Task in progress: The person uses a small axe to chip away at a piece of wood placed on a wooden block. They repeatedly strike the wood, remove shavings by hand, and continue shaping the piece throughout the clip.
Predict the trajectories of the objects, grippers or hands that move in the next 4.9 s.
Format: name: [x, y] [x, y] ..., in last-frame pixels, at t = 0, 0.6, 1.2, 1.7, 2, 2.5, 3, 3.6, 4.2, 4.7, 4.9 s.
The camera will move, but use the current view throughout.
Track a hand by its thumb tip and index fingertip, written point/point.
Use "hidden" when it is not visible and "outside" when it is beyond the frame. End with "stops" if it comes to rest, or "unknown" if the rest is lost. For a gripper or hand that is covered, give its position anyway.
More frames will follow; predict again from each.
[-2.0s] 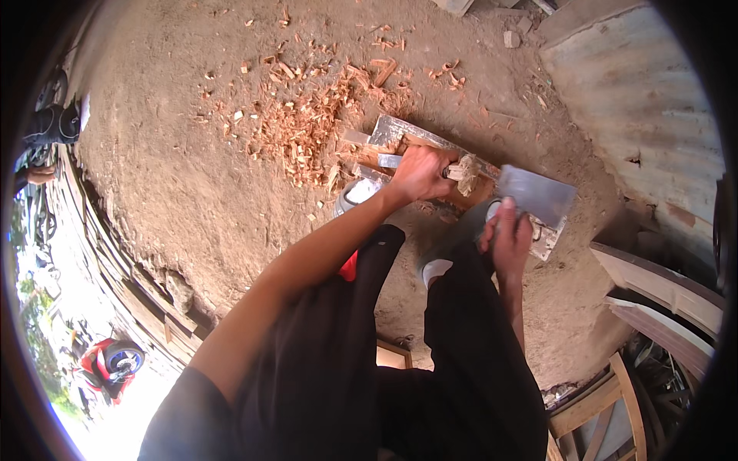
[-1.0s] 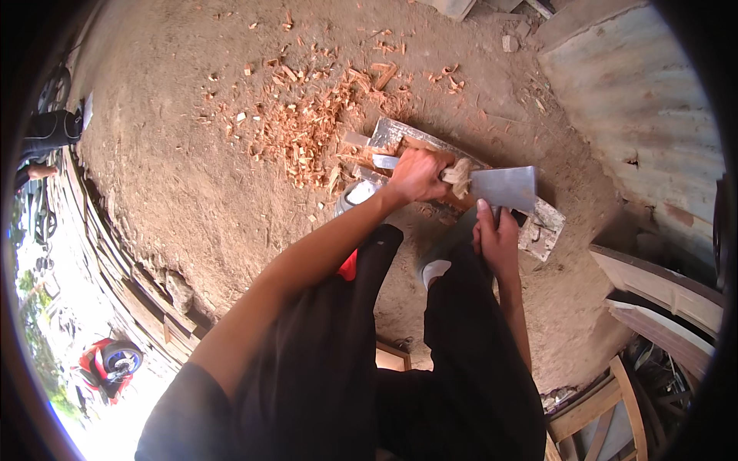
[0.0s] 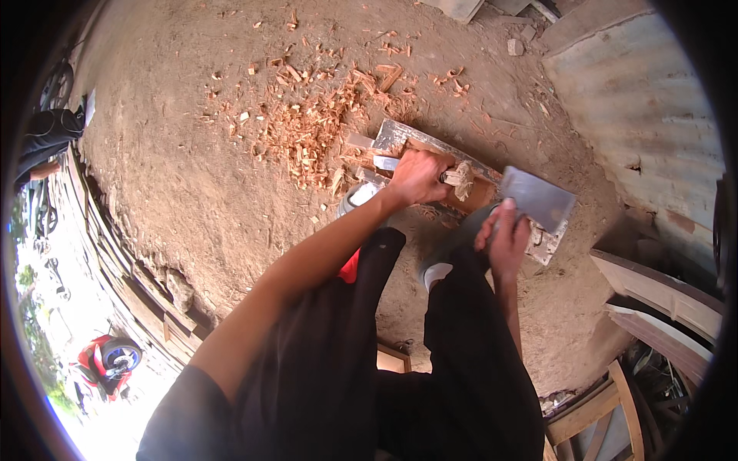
small axe with dark handle: [519, 211] [515, 208] [526, 217] [482, 205] [486, 205] [515, 231] [524, 238] [527, 241] [527, 227] [514, 215] [527, 212]
chisel with frayed wooden handle: [427, 172] [419, 173] [414, 169] [412, 169] [410, 169] [430, 205] [422, 197] [454, 204] [452, 188] [444, 183] [444, 179]
left hand: [446, 187]/[449, 170] [443, 193]/[444, 171] [435, 183]/[441, 165] [432, 180]/[434, 165] [432, 179]/[434, 165] [438, 222]/[460, 205] [440, 214]/[453, 198] [467, 223]/[475, 212] [472, 202]/[476, 189] [469, 199]/[468, 184] [468, 190]/[468, 175]
right hand: [498, 199]/[489, 213] [505, 200]/[500, 221] [518, 208]/[502, 219] [471, 205]/[472, 219] [474, 200]/[473, 213] [507, 227]/[492, 238] [520, 234]/[504, 242] [527, 240]/[507, 249] [518, 223]/[508, 239] [503, 211]/[496, 228] [518, 202]/[507, 222]

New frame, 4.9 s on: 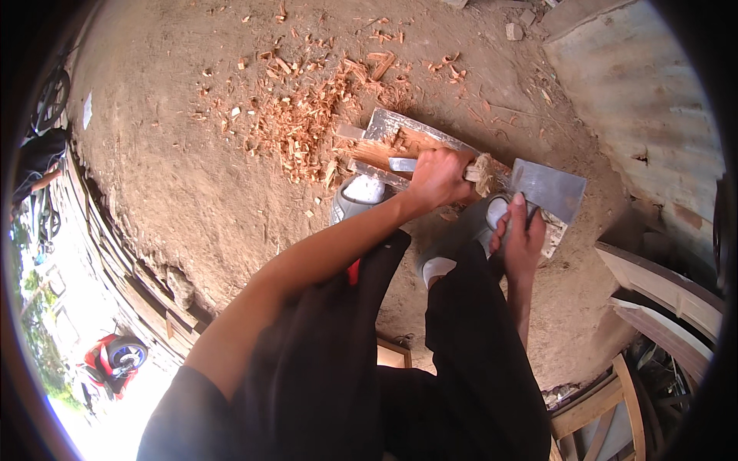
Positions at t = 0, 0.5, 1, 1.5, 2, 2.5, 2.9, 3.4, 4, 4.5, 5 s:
small axe with dark handle: [529, 205] [523, 200] [538, 206] [532, 224] [530, 230] [536, 235] [547, 229] [532, 223] [540, 237] stops
chisel with frayed wooden handle: [443, 171] [440, 168] [434, 170] [462, 189] [457, 181] [463, 171] [469, 174] [464, 173] [470, 176] [470, 175] [467, 160]
left hand: [468, 182]/[468, 166] [464, 176]/[462, 163] [458, 183]/[462, 167] [480, 206]/[492, 190] [474, 204]/[486, 189] [484, 188]/[495, 171] [490, 192]/[492, 180] [485, 192]/[488, 179] [487, 194]/[493, 178] [490, 191]/[496, 178] [494, 181]/[489, 170]
right hand: [520, 195]/[508, 216] [516, 193]/[509, 212] [537, 199]/[521, 216] [534, 222]/[517, 236] [532, 227]/[515, 240] [539, 232]/[521, 243] [556, 228]/[531, 235] [532, 218]/[514, 232] [548, 235]/[526, 242] stops

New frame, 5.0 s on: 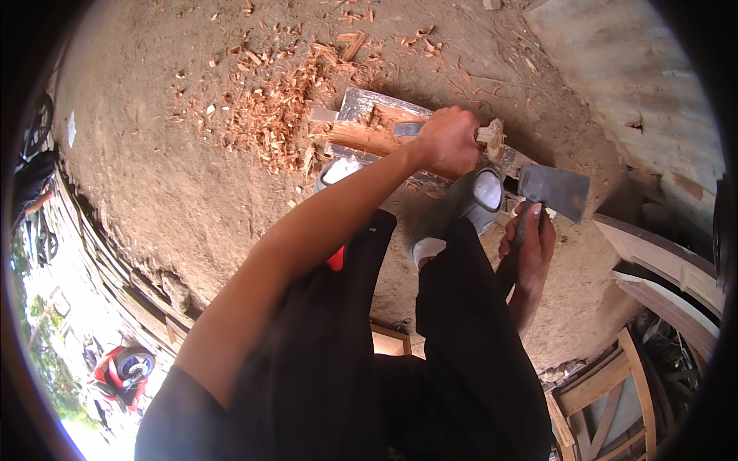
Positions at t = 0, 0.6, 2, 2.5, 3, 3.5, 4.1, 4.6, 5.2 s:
small axe with dark handle: [533, 205] [521, 190] [510, 204] [520, 194] [485, 206] [510, 212] [501, 215] [505, 222] [510, 221]
chisel with frayed wooden handle: [450, 134] [442, 144] [430, 154] [432, 146] [435, 139] [404, 159] [417, 164] [382, 148] [367, 113]
left hand: [480, 154]/[474, 143] [472, 161]/[473, 143] [456, 170]/[470, 153] [454, 163]/[459, 148] [458, 151]/[461, 135] [424, 178]/[445, 156] [432, 187]/[451, 172] [419, 137]/[399, 147] [384, 87]/[375, 106]
right hand: [538, 202]/[518, 211] [515, 183]/[504, 199] [514, 199]/[500, 215] [525, 185]/[512, 204] [485, 203]/[478, 218] [514, 208]/[503, 224] [504, 211]/[495, 225] [508, 219]/[498, 232] [510, 220]/[501, 231]

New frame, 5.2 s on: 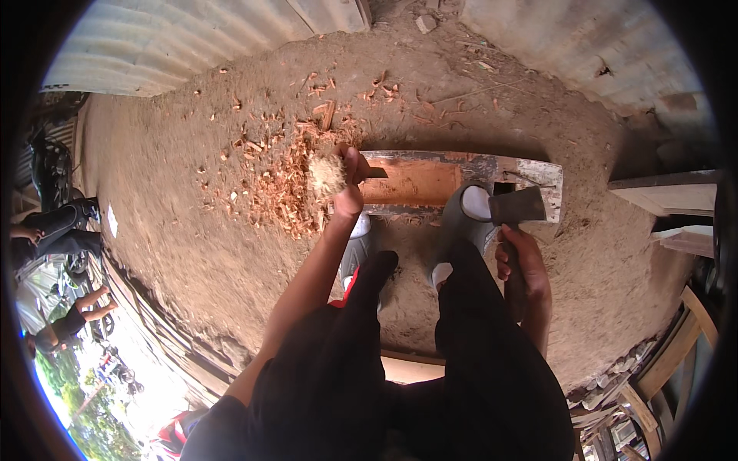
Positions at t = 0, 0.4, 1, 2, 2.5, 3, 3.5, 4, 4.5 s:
small axe with dark handle: [509, 226] [506, 228] [504, 226] [503, 227] [501, 226] [503, 228] [515, 225] [535, 222] [552, 222]
chisel with frayed wooden handle: [346, 173] [294, 193] [295, 186] [358, 181] [300, 197] [343, 186] [433, 189] [457, 174] [475, 208]
left hand: [351, 148]/[352, 165] [287, 170]/[295, 185] [284, 162]/[294, 185] [374, 168]/[368, 172] [310, 183]/[309, 192] [354, 169]/[355, 174] [468, 180]/[471, 184] [499, 175]/[491, 175] [490, 221]/[507, 199]
right hand: [507, 225]/[503, 238] [504, 228]/[500, 240] [501, 226]/[497, 239] [502, 225]/[498, 238] [500, 226]/[497, 238] [503, 228]/[498, 240] [516, 224]/[510, 237] [536, 219]/[525, 231] [561, 221]/[547, 232]

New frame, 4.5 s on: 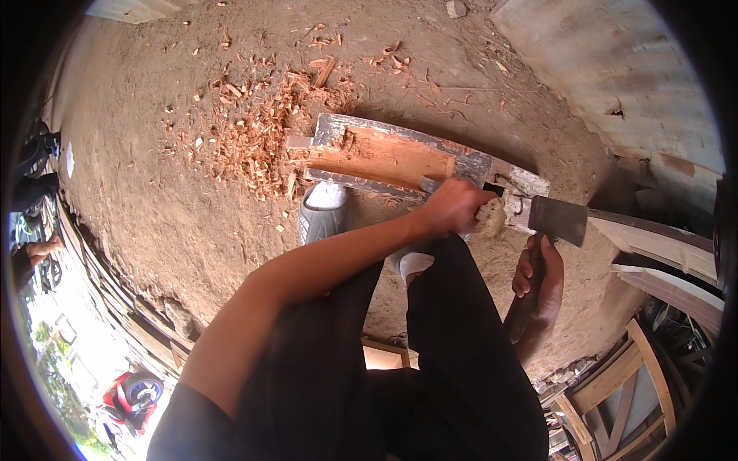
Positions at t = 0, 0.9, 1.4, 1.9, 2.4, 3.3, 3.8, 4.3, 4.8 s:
small axe with dark handle: [540, 235] [542, 232] [540, 232] [527, 230] [529, 231] [529, 233] [532, 228] [537, 218] [528, 220]
chisel with frayed wooden handle: [460, 202] [465, 188] [467, 189] [463, 188] [462, 190] [465, 188] [465, 186] [459, 183] [452, 183]
left hand: [473, 218]/[495, 201] [485, 200]/[486, 185] [484, 202]/[492, 182] [487, 200]/[488, 184] [481, 205]/[484, 190] [487, 199]/[489, 184] [486, 197]/[486, 184] [481, 194]/[480, 180] [477, 195]/[474, 182]
right hand: [550, 236]/[532, 243] [541, 226]/[525, 239] [541, 226]/[527, 240] [525, 225]/[514, 240] [525, 226]/[511, 240] [534, 229]/[517, 243] [528, 223]/[516, 237] [534, 216]/[519, 228] [525, 218]/[514, 230]

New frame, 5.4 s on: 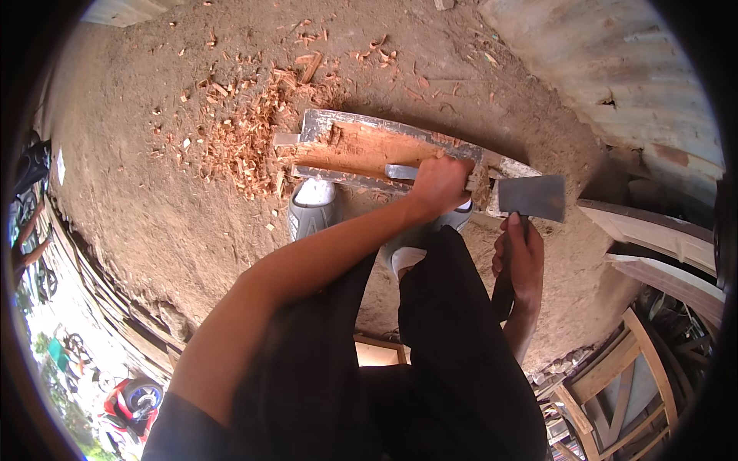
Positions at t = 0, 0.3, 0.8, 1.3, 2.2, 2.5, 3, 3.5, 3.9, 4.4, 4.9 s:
small axe with dark handle: [519, 216] [520, 214] [511, 222] [514, 217] [538, 203] [535, 199] [514, 211] [520, 216] [505, 217] [521, 212] [517, 224]
chisel with frayed wooden handle: [439, 177] [435, 175] [438, 187] [441, 181] [440, 169] [437, 170] [439, 179] [439, 180] [435, 179] [425, 175] [445, 196]
left hand: [463, 188]/[464, 176] [461, 187]/[459, 175] [469, 203]/[468, 185] [464, 195]/[466, 178] [463, 176]/[465, 158] [461, 178]/[463, 162] [465, 190]/[462, 177] [465, 190]/[464, 178] [460, 191]/[458, 179] [454, 189]/[451, 177] [466, 219]/[472, 202]
right hand: [514, 215]/[504, 229] [512, 211]/[504, 226] [506, 219]/[494, 234] [510, 216]/[497, 230] [526, 198]/[513, 213] [529, 196]/[514, 209] [507, 208]/[499, 226] [513, 208]/[501, 220] [497, 214]/[492, 228] [518, 209]/[504, 224] [518, 219]/[500, 233]

